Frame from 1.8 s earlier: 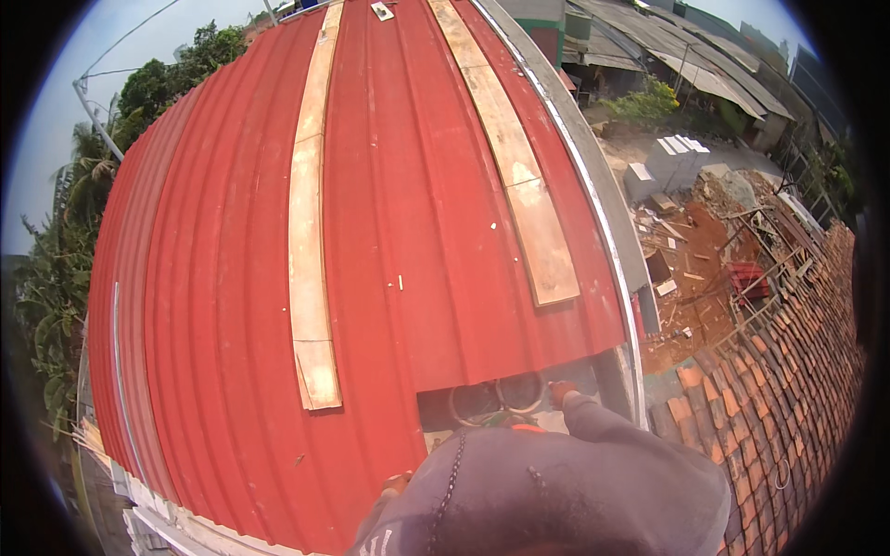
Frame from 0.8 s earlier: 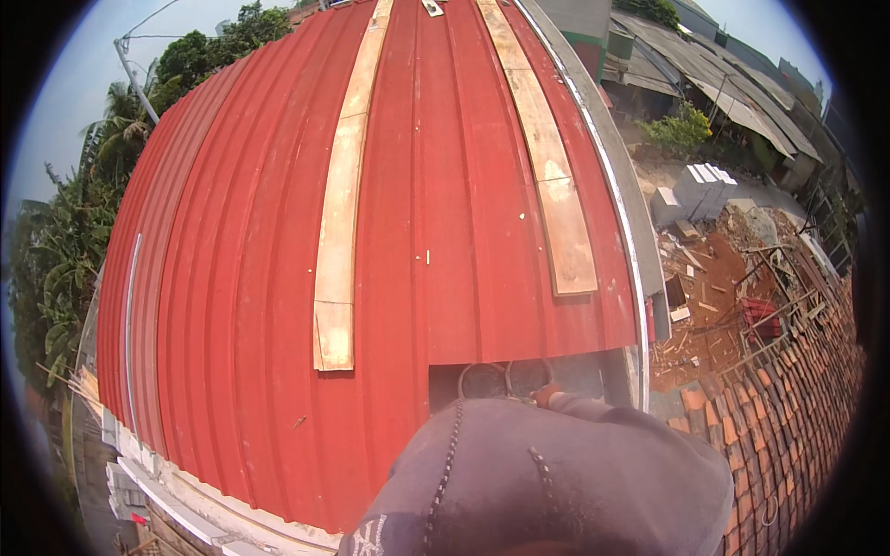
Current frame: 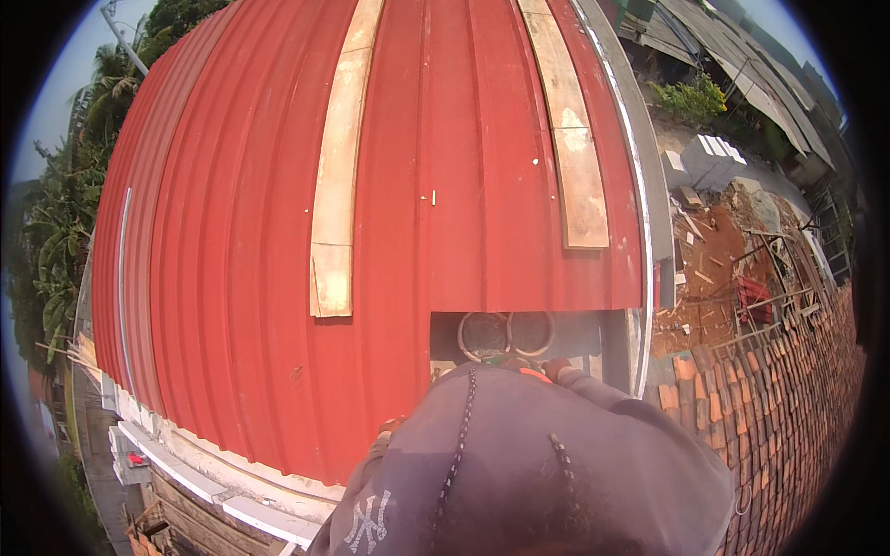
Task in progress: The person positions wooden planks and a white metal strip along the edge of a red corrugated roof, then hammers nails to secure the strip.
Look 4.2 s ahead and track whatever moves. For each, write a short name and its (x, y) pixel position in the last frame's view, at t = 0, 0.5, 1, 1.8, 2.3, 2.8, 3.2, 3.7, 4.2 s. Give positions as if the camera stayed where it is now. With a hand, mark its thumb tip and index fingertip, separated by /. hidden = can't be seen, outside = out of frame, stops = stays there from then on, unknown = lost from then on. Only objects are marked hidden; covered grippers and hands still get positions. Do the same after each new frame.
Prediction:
long wooden plank with dark stains: (567, 100) (567, 100) (567, 100) (586, 56) (594, 50) (617, 33) (639, 39) (612, 57) (612, 64)
left hand: (400, 406)/(403, 413) (416, 415)/(418, 423) (407, 405)/(410, 409) (425, 396)/(429, 403) (438, 390)/(441, 397) (513, 271)/(508, 279) (589, 190)/(587, 210) (552, 241)/(526, 258) (566, 241)/(536, 260)
right hand: (538, 369)/(544, 368) (558, 367)/(559, 360) (592, 316)/(583, 330) (604, 232)/(590, 239) (617, 233)/(598, 228) (639, 213)/(616, 215) (667, 228)/(634, 223) (605, 284)/(573, 290) (605, 223)/(589, 223)

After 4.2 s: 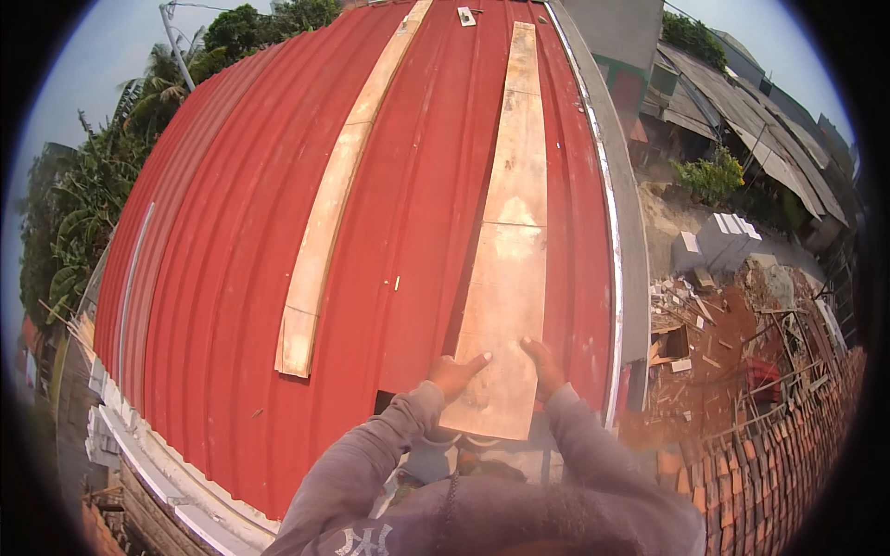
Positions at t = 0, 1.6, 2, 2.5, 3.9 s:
long wooden plank with dark stains: (517, 181) (397, 302) (405, 281) (381, 311) (267, 322)
left hand: (483, 356)/(461, 367) (278, 532)/(276, 534) (309, 413)/(309, 423) (302, 428)/(295, 436) (264, 514)/(276, 522)
right hand: (526, 342)/(513, 340) (397, 345)/(388, 345) (377, 369)/(373, 371) (430, 291)/(412, 294) (283, 353)/(282, 351)

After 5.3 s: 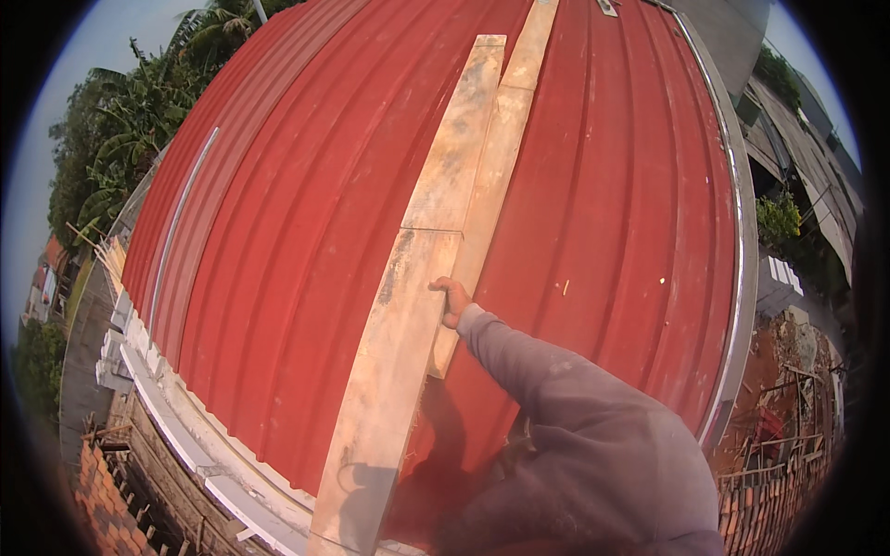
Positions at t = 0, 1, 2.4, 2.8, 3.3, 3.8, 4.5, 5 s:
long wooden plank with dark stains: (414, 285) (417, 179) (481, 82) stops
left hand: (294, 497)/(288, 494) (329, 383)/(340, 375) (417, 236)/(403, 234) (428, 446)/(423, 450) (430, 503)/(431, 505) (425, 534)/(427, 534) outside (426, 550)/(425, 547)
right hand: (432, 280)/(423, 281) (476, 267)/(492, 232) (478, 258)/(488, 219) (480, 255)/(491, 215) (479, 256)/(488, 234) (580, 481)/(589, 482) (573, 529)/(573, 520) (596, 499)/(592, 492)

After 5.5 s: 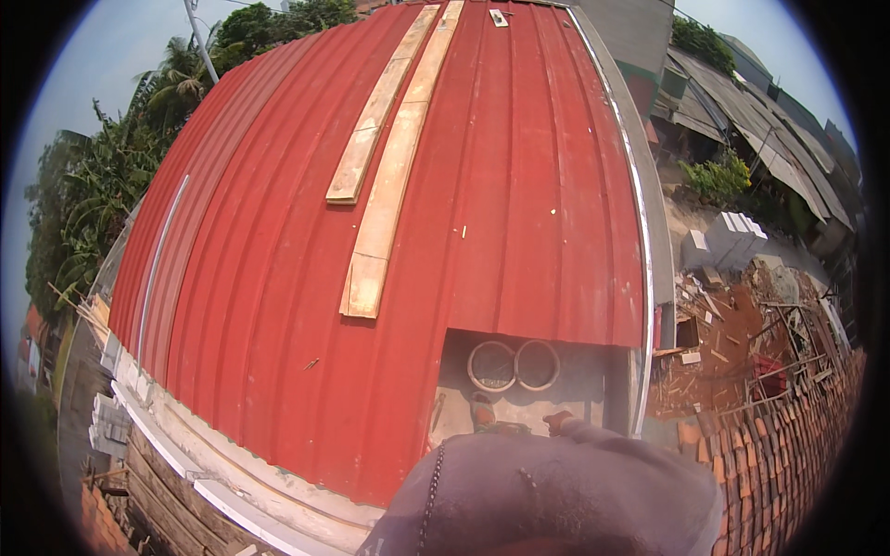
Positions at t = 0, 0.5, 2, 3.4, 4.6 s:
long wooden plank with dark stains: (380, 100) (380, 100) (380, 100) (380, 100) (383, 82)
left hand: (388, 483)/(389, 487) (390, 483)/(392, 487) (245, 282)/(252, 292) (329, 239)/(332, 254) (352, 179)/(348, 186)
right hand: (542, 432)/(542, 424) (545, 427)/(532, 414) (486, 279)/(485, 284) (468, 222)/(485, 214) (471, 215)/(480, 217)

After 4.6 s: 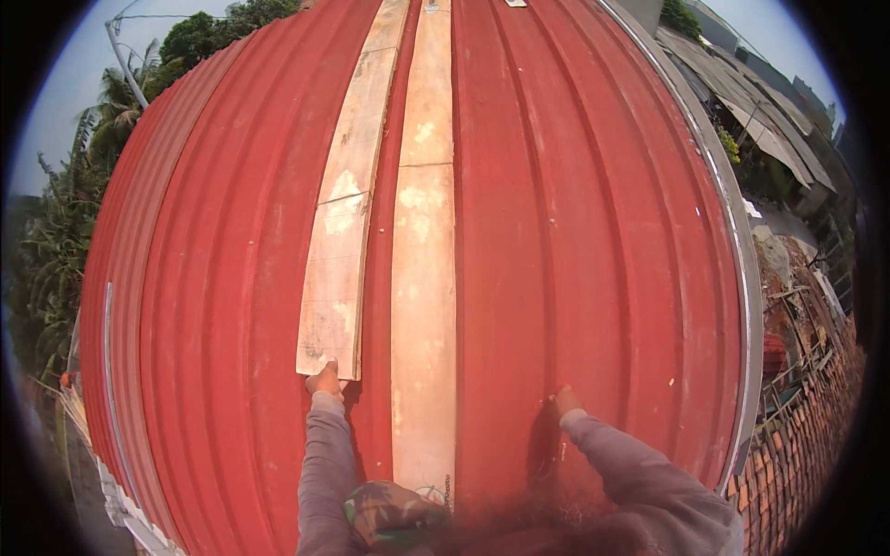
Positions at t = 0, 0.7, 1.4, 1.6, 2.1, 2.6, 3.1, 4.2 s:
long wooden plank with dark stains: (355, 150) (414, 149) stops
left hand: (332, 359)/(326, 362) (356, 355)/(348, 362) (332, 421)/(319, 416) (344, 343)/(327, 325) (356, 317)/(350, 287) (356, 326)/(358, 297) (348, 307)/(350, 289) (225, 348)/(216, 341)
right hand: (551, 398)/(562, 395) (545, 393)/(556, 388) (540, 387)/(553, 381) (560, 392)/(571, 387) (565, 409)/(575, 407) (570, 424)/(581, 424) (440, 251)/(445, 211) (444, 221)/(443, 206)

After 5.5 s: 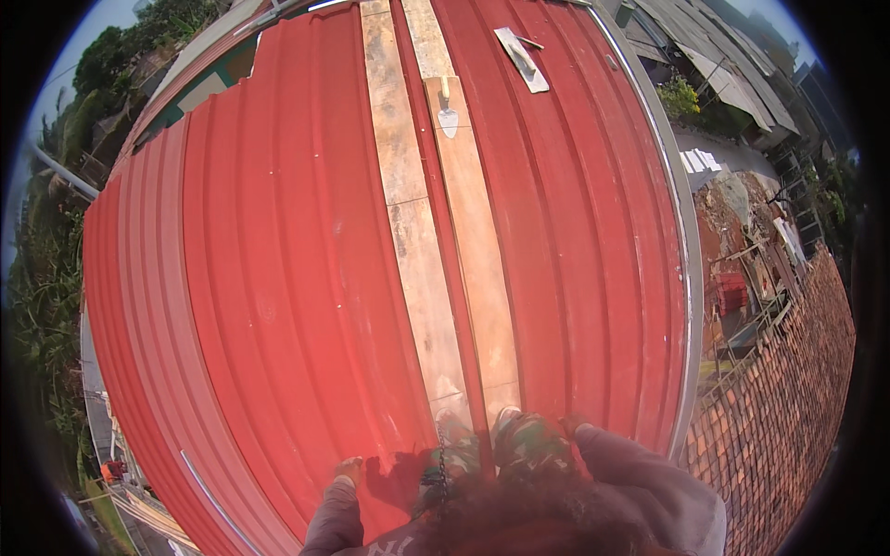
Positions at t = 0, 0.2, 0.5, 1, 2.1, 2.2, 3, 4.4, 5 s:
left hand: (349, 463)/(352, 465) (382, 426)/(386, 429) (384, 403)/(386, 406) (411, 283)/(408, 289) (345, 228)/(345, 238) (343, 227)/(342, 238) (293, 252)/(294, 268) (285, 254)/(286, 270) (290, 227)/(292, 244)
right hand: (547, 425)/(551, 421) (582, 457)/(576, 453) (562, 425)/(557, 415) (581, 312)/(582, 308) (526, 233)/(530, 236) (523, 226)/(528, 230) (523, 226)/(526, 233) (529, 218)/(521, 205) (514, 228)/(509, 221)

